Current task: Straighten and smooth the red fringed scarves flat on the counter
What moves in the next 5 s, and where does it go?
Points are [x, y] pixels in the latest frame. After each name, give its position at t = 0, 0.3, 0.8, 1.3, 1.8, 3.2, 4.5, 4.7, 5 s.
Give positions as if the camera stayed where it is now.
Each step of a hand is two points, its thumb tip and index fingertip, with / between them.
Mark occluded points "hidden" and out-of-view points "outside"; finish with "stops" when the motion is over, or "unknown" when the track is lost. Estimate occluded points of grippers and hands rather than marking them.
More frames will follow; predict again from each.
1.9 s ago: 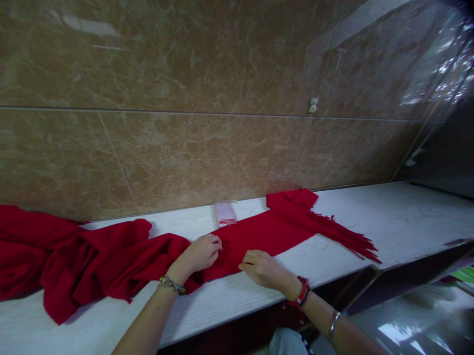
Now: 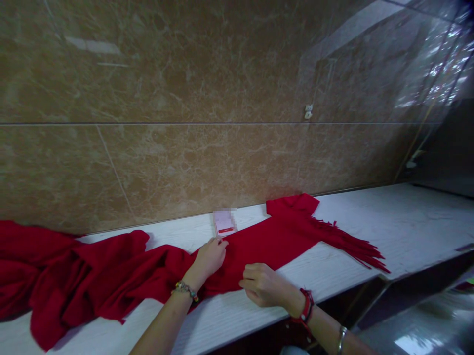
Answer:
left hand: [222, 248]/[225, 245] [215, 248]/[213, 242] [228, 280]/[235, 258] [233, 293]/[230, 253] [232, 294]/[223, 249] [233, 295]/[222, 249] [227, 265]/[224, 240] [226, 274]/[228, 263] [200, 304]/[203, 291]
right hand: [247, 287]/[247, 292] [247, 286]/[246, 291] [243, 282]/[239, 273] [241, 263]/[239, 244] [235, 263]/[231, 245] [250, 261]/[243, 244] [254, 277]/[244, 264] [256, 284]/[247, 279] [254, 283]/[249, 282]

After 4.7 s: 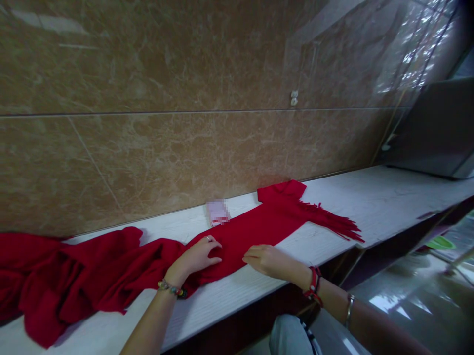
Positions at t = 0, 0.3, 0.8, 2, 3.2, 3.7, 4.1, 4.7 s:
long red fringed scarf: [228, 247] [225, 248] [221, 247] [218, 251] [222, 242] stops
left hand: [222, 260]/[223, 250] [199, 288]/[201, 277] [153, 273]/[168, 260] [121, 283]/[144, 270] [204, 270]/[219, 264] [210, 278]/[221, 269] [204, 266]/[212, 264] [214, 273]/[228, 266]
right hand: [250, 265]/[242, 262] [249, 264]/[244, 264] [246, 263]/[244, 265] [247, 263]/[242, 267] [239, 244]/[235, 246] stops

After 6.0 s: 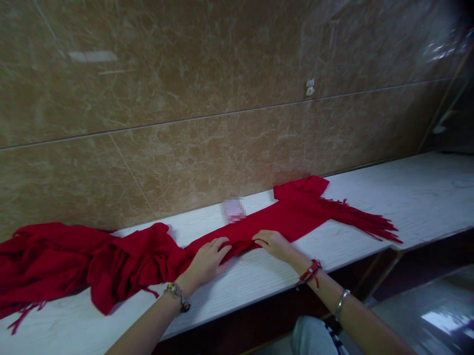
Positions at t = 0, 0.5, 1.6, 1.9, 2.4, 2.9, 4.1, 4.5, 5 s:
long red fringed scarf: [237, 235] [237, 236] [236, 240] [235, 241] stops
left hand: [227, 261]/[230, 252] [187, 274]/[190, 272] [188, 266]/[208, 259] [206, 287]/[212, 276] [208, 271]/[214, 272] [208, 269]/[209, 269] [209, 269]/[211, 269] [209, 266]/[214, 273] [204, 251]/[206, 250]
right hand: [255, 241]/[251, 241] [257, 239]/[252, 241] [258, 249]/[249, 245] [257, 246]/[250, 245] [254, 250]/[246, 245] [253, 252]/[249, 254] [226, 269]/[226, 265] [229, 270]/[230, 273] [231, 274]/[228, 276]

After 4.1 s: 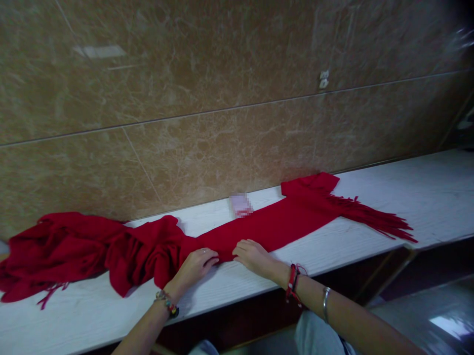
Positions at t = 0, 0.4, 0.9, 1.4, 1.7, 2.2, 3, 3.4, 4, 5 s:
left hand: [217, 259]/[220, 259] [219, 256]/[223, 263] [212, 242]/[215, 242] [213, 238]/[215, 240] [210, 233]/[212, 235] [219, 262]/[228, 246] [166, 236]/[173, 236] [166, 238]/[178, 236] unknown
right hand: [234, 260]/[234, 257] [238, 261]/[238, 263] [239, 264]/[237, 266] [239, 265]/[237, 267] [239, 265]/[238, 267] [239, 265]/[235, 267] [239, 264]/[234, 268] [238, 265]/[235, 268] [239, 264]/[234, 268] [245, 249]/[242, 237]

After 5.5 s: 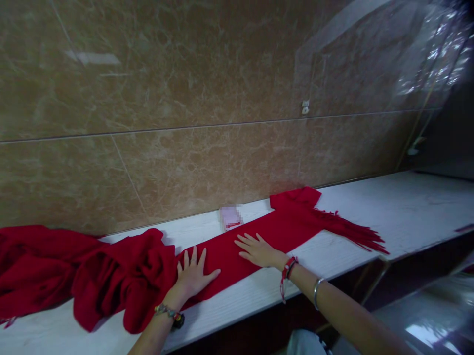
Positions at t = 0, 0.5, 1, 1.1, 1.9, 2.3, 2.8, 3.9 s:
long red fringed scarf: [230, 253] [232, 252] [234, 252] [232, 253] [237, 250] [235, 251] [236, 251] [244, 249]
left hand: [219, 269]/[204, 250] [216, 269]/[203, 249] [216, 269]/[203, 249] [216, 268]/[203, 249] [214, 267]/[203, 246] [214, 254]/[209, 242] [214, 254]/[209, 242] [245, 223]/[245, 221]
right hand: [241, 254]/[235, 242] [241, 252]/[234, 241] [247, 245]/[239, 232] [234, 254]/[226, 239] [286, 216]/[282, 204] [243, 244]/[237, 232] [268, 228]/[265, 218] [272, 264]/[268, 264]

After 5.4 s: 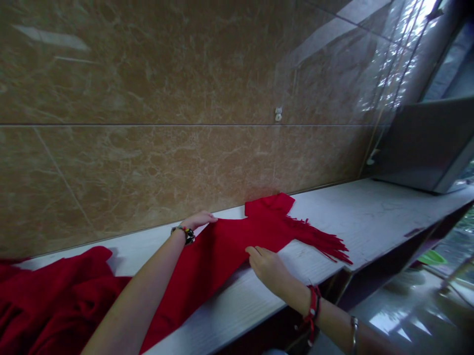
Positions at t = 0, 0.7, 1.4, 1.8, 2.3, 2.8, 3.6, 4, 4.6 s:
long red fringed scarf: [215, 254] [242, 242] [234, 252] [217, 256] [199, 263] [195, 265] [195, 259] [197, 261] [192, 267]
left hand: [219, 219]/[218, 222] [267, 200]/[264, 199] [262, 214]/[260, 207] [203, 262]/[208, 248] [169, 259]/[172, 247] [152, 271]/[153, 253] [179, 271]/[192, 258] [185, 283]/[193, 271] [83, 310]/[87, 281]
right hand: [253, 256]/[246, 256] [300, 229]/[292, 224] [301, 233]/[292, 227] [248, 253]/[240, 249] [227, 261]/[221, 248] [221, 279]/[213, 265] [216, 272]/[212, 260] [219, 274]/[216, 274] [221, 283]/[213, 282]

